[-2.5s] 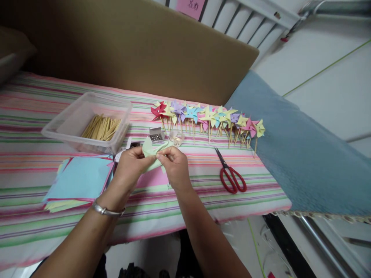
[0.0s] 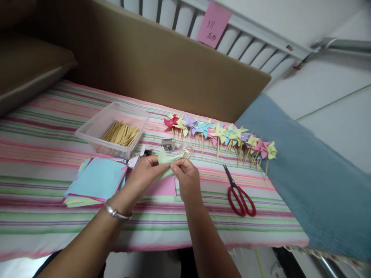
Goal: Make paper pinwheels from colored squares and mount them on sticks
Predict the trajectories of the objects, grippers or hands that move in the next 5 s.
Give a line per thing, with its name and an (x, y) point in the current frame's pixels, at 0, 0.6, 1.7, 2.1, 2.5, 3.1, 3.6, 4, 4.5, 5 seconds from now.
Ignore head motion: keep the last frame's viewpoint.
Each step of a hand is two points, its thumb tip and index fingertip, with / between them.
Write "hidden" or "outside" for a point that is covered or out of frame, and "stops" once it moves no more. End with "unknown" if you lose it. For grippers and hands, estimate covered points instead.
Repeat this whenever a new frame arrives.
left hand: (172, 164)/(171, 165) (172, 165)/(169, 164) (173, 165)/(170, 164) (173, 166)/(171, 165) (172, 167)/(170, 167) (172, 167)/(170, 165) (171, 164)/(169, 162) (170, 165)/(167, 162) stops
right hand: (172, 165)/(173, 167) (172, 164)/(173, 166) (173, 165)/(173, 167) (173, 166)/(173, 168) (172, 167)/(173, 168) (171, 167)/(172, 168) (171, 164)/(171, 164) (170, 166)/(171, 164) (171, 163)/(170, 159) (170, 165)/(170, 167)

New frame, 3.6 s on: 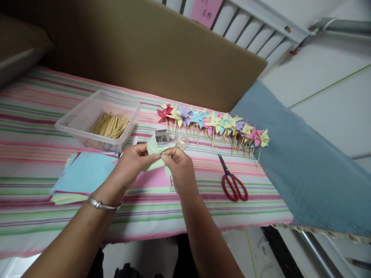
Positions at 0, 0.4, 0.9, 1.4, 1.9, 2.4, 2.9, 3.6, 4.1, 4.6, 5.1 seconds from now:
light green paper pinwheel: (158, 153) (155, 152) (155, 151) (154, 153) (156, 147) (164, 152) (166, 154) (152, 148) (151, 219) outside outside
left hand: (163, 155)/(162, 153) (163, 156)/(160, 153) (160, 153)/(159, 150) (162, 154)/(158, 152) (158, 151)/(156, 151) (160, 156)/(164, 154) (159, 157)/(166, 156) (154, 149)/(153, 148) (163, 226)/(159, 202) outside outside
right hand: (163, 155)/(164, 156) (162, 157)/(164, 155) (163, 155)/(163, 150) (162, 156)/(163, 158) (171, 150)/(173, 148) (166, 152)/(165, 146) (165, 154)/(165, 147) (182, 157)/(173, 155) (175, 228)/(170, 217) outside (179, 261)/(177, 258)

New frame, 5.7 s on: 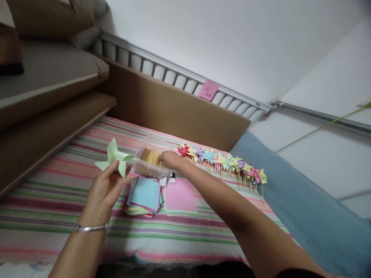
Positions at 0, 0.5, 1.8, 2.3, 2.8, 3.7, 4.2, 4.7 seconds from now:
light green paper pinwheel: (117, 158) (119, 160) (204, 214) (197, 213) (195, 214) (193, 211) stops
left hand: (119, 162)/(116, 154) (120, 163)/(119, 156) (200, 208)/(206, 209) (191, 204)/(198, 205) (192, 206)/(196, 207) (190, 205)/(195, 209) stops
right hand: (159, 162)/(158, 164) (151, 160)/(151, 162) (208, 200)/(204, 198) (204, 200)/(200, 199) (199, 202)/(196, 202) (199, 208)/(196, 203) stops

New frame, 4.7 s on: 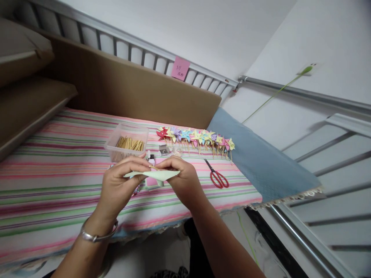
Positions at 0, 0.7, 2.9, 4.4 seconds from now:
light green paper pinwheel: (152, 175) (155, 176) (149, 165) (203, 204)
thin wooden stick: hidden hidden (169, 180) (230, 225)
left hand: (149, 173)/(151, 173) (152, 173)/(154, 173) (155, 164)/(148, 152) (195, 219)/(194, 191)
right hand: (160, 171)/(155, 169) (157, 170)/(155, 169) (174, 185)/(173, 185) (240, 233)/(235, 233)

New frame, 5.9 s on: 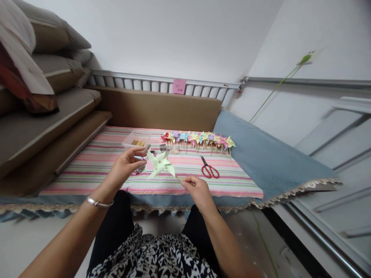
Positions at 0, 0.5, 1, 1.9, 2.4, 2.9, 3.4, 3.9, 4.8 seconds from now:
light green paper pinwheel: (161, 164) (160, 169) (158, 167) (153, 163) (155, 163) (158, 179) (157, 183) (154, 180) (151, 162)
thin wooden stick: (178, 178) (174, 181) (172, 180) (165, 179) (169, 176) (176, 182) (176, 182) (173, 181) (162, 177)
left hand: (147, 162)/(145, 150) (153, 176)/(151, 171) (154, 173)/(152, 170) (151, 169)/(149, 170) (142, 166)/(141, 159) (143, 168)/(147, 161) (150, 181)/(151, 179) (149, 181)/(148, 178) (146, 172)/(146, 167)
right hand: (181, 181)/(182, 182) (180, 185)/(180, 187) (177, 185)/(178, 187) (169, 185)/(171, 187) (175, 182)/(175, 184) (183, 184)/(183, 186) (184, 181)/(183, 184) (181, 181)/(180, 183) (165, 181)/(165, 183)

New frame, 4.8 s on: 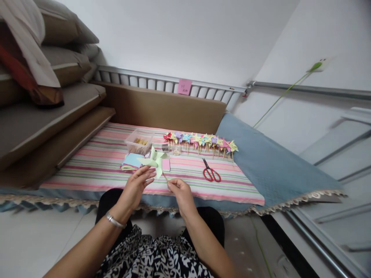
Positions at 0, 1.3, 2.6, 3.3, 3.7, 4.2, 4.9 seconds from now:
light green paper pinwheel: (155, 161) (159, 162) (154, 163) (166, 160) (164, 160) (158, 156) (156, 156)
left hand: (150, 172)/(150, 166) (158, 169)/(157, 168) (150, 165)/(152, 162) (144, 162)/(144, 159) (151, 163)/(153, 161) (153, 164)/(154, 160) (153, 168)/(151, 156)
right hand: (168, 182)/(168, 183) (166, 187)/(167, 189) (167, 188)/(168, 190) (174, 189)/(174, 192) (173, 189)/(172, 192) (167, 187)/(168, 191) (164, 187)/(165, 190)

